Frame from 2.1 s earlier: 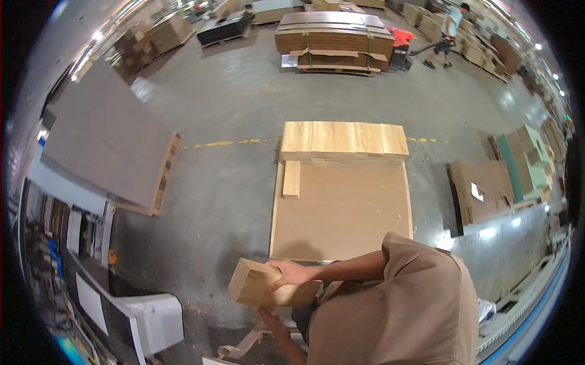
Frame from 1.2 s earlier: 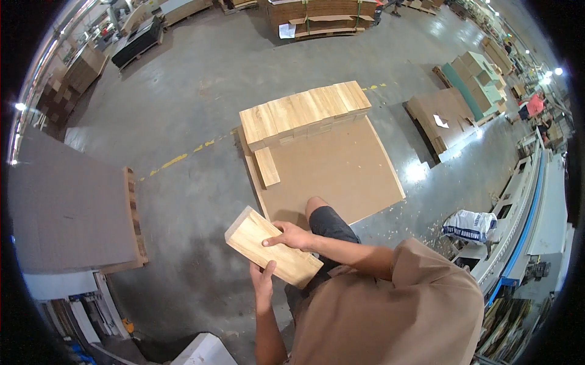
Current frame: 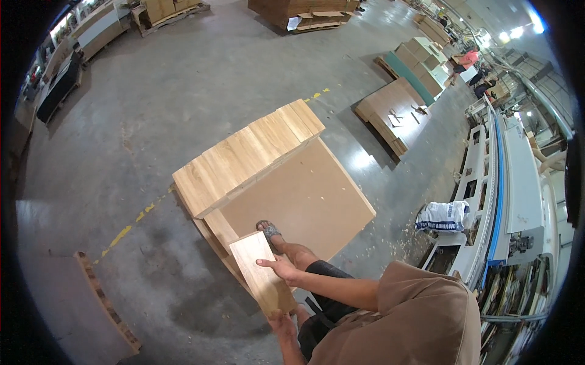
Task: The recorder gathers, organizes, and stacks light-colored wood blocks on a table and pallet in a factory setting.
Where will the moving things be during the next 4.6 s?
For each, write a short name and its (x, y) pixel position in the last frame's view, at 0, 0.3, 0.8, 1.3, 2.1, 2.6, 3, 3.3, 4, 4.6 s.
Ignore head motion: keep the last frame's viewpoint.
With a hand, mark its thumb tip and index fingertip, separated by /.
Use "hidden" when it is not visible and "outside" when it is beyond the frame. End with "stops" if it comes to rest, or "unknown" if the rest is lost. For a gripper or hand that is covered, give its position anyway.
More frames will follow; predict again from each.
stack of light wood boards: (263, 275) (261, 280) (247, 269) (231, 244) (222, 232) (221, 233) (226, 232) (226, 239) (222, 228) (222, 228)
left hand: (278, 312)/(269, 301) (278, 314)/(271, 309) (272, 296)/(269, 295) (250, 265)/(248, 266) (231, 253)/(233, 251) (222, 228)/(215, 233) (221, 226)/(221, 231) (210, 239)/(211, 239) (262, 319)/(259, 319) (286, 330)/(281, 319)
right hand: (257, 260)/(257, 259) (257, 264)/(261, 266) (250, 257)/(253, 258) (231, 234)/(236, 236) (221, 225)/(223, 223) (217, 223)/(220, 224) (223, 229)/(227, 231) (218, 223)/(222, 215) (326, 230)/(327, 227) (346, 326)/(347, 321)

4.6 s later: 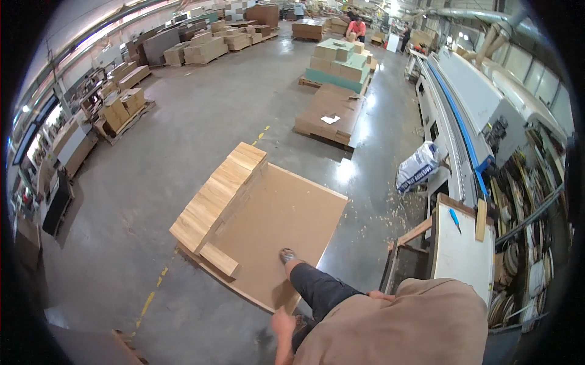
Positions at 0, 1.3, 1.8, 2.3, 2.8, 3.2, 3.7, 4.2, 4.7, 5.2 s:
left hand: (292, 316)/(283, 308) (318, 267)/(310, 265) (315, 272)/(308, 272) (345, 211)/(340, 212) (344, 220)/(340, 223) (357, 212)/(351, 211) (351, 226)/(345, 225) (361, 222)/(355, 222) stops
right hand: (361, 301)/(363, 298) (434, 265)/(442, 267) (436, 266)/(443, 269) (442, 270)/(447, 275) (441, 290)/(444, 296) (438, 295)/(443, 298) (441, 298)/(447, 295) (441, 292)/(443, 301) (442, 290)/(444, 299) unknown

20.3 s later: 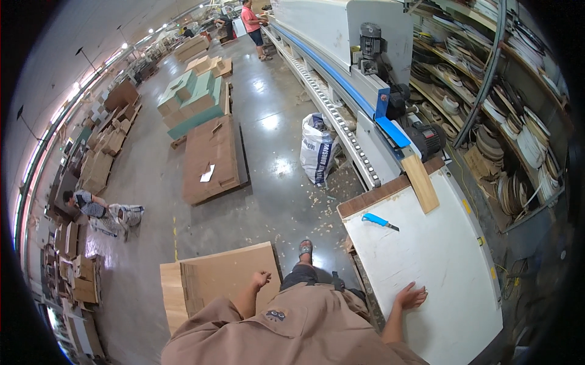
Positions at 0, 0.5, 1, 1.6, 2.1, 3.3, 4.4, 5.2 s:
left hand: (271, 272)/(271, 275) (277, 255)/(274, 255) (356, 254)/(357, 247) (354, 233)/(353, 228) (356, 240)/(357, 233) (369, 268)/(372, 252) (367, 263)/(368, 250) (368, 259)/(369, 250)
right hand: (415, 283)/(426, 287) (414, 285)/(425, 289) (417, 287)/(429, 290) (402, 315)/(412, 322) (394, 318)/(413, 314) (387, 320)/(415, 321) (408, 318)/(413, 328) (408, 319)/(414, 328)

